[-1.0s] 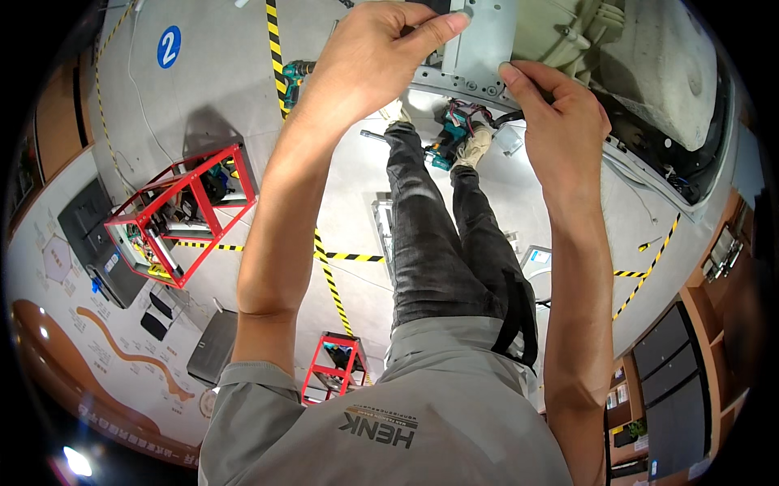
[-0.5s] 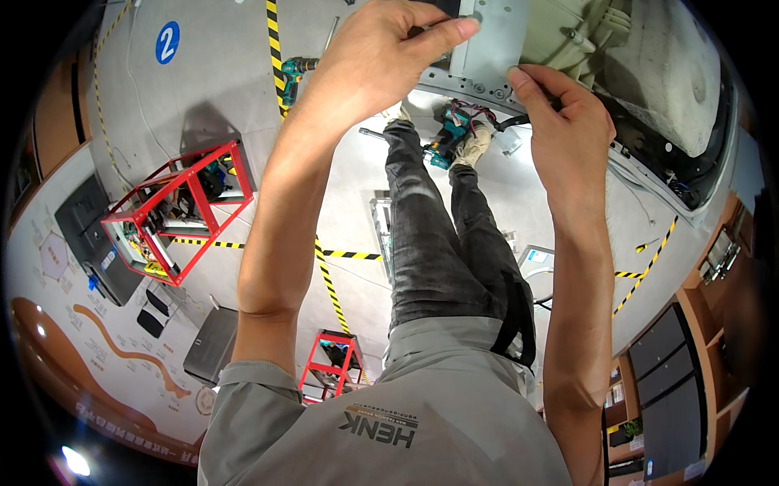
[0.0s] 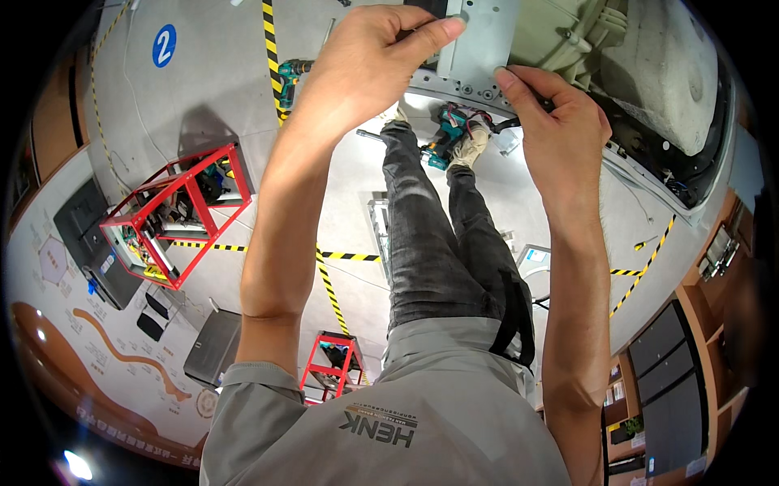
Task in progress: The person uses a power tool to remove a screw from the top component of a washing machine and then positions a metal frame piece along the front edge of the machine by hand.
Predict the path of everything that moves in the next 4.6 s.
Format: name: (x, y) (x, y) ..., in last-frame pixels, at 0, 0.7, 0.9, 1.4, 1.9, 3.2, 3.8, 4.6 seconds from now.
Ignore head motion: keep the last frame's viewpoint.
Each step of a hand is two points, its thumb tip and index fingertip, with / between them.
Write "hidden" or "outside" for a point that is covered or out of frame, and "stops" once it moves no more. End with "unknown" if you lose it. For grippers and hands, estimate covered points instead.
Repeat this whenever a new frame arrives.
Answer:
long grey metal frame bar: (478, 43) (475, 40) (475, 40) (476, 43) (476, 42) (428, 27) (463, 37) (478, 16)
left hand: (459, 23)/(450, 46) (459, 26)/(427, 55) (457, 27)/(428, 54) (459, 31)/(435, 51) (452, 31)/(426, 58) outside/(406, 10) (459, 18)/(444, 38) (454, 24)/(435, 45)
right hand: (507, 75)/(504, 75) (509, 73)/(502, 77) (507, 74)/(504, 77) (508, 82)/(505, 84) (513, 77)/(506, 79) outside (496, 22)/(488, 25) (503, 18)/(493, 25)

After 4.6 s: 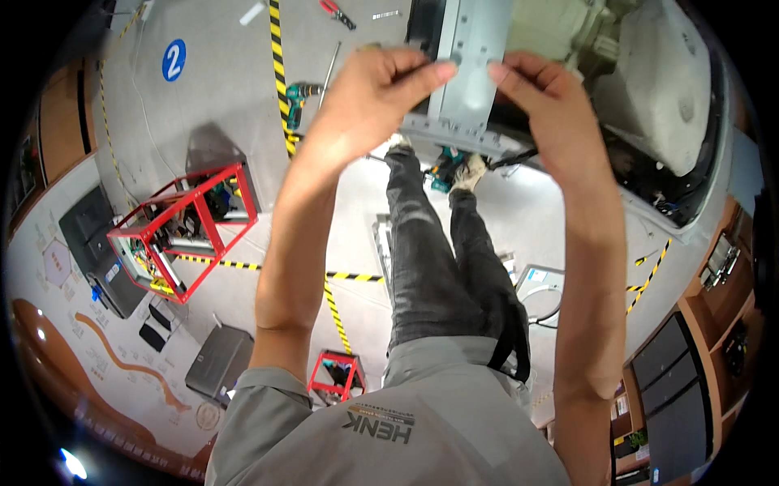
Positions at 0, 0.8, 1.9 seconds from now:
long grey metal frame bar: (471, 61) outside outside
left hand: (446, 79)/(430, 96) (443, 100)/(425, 113) (167, 48)/(165, 66)
right hand: (489, 71)/(481, 76) (485, 106)/(478, 96) unknown

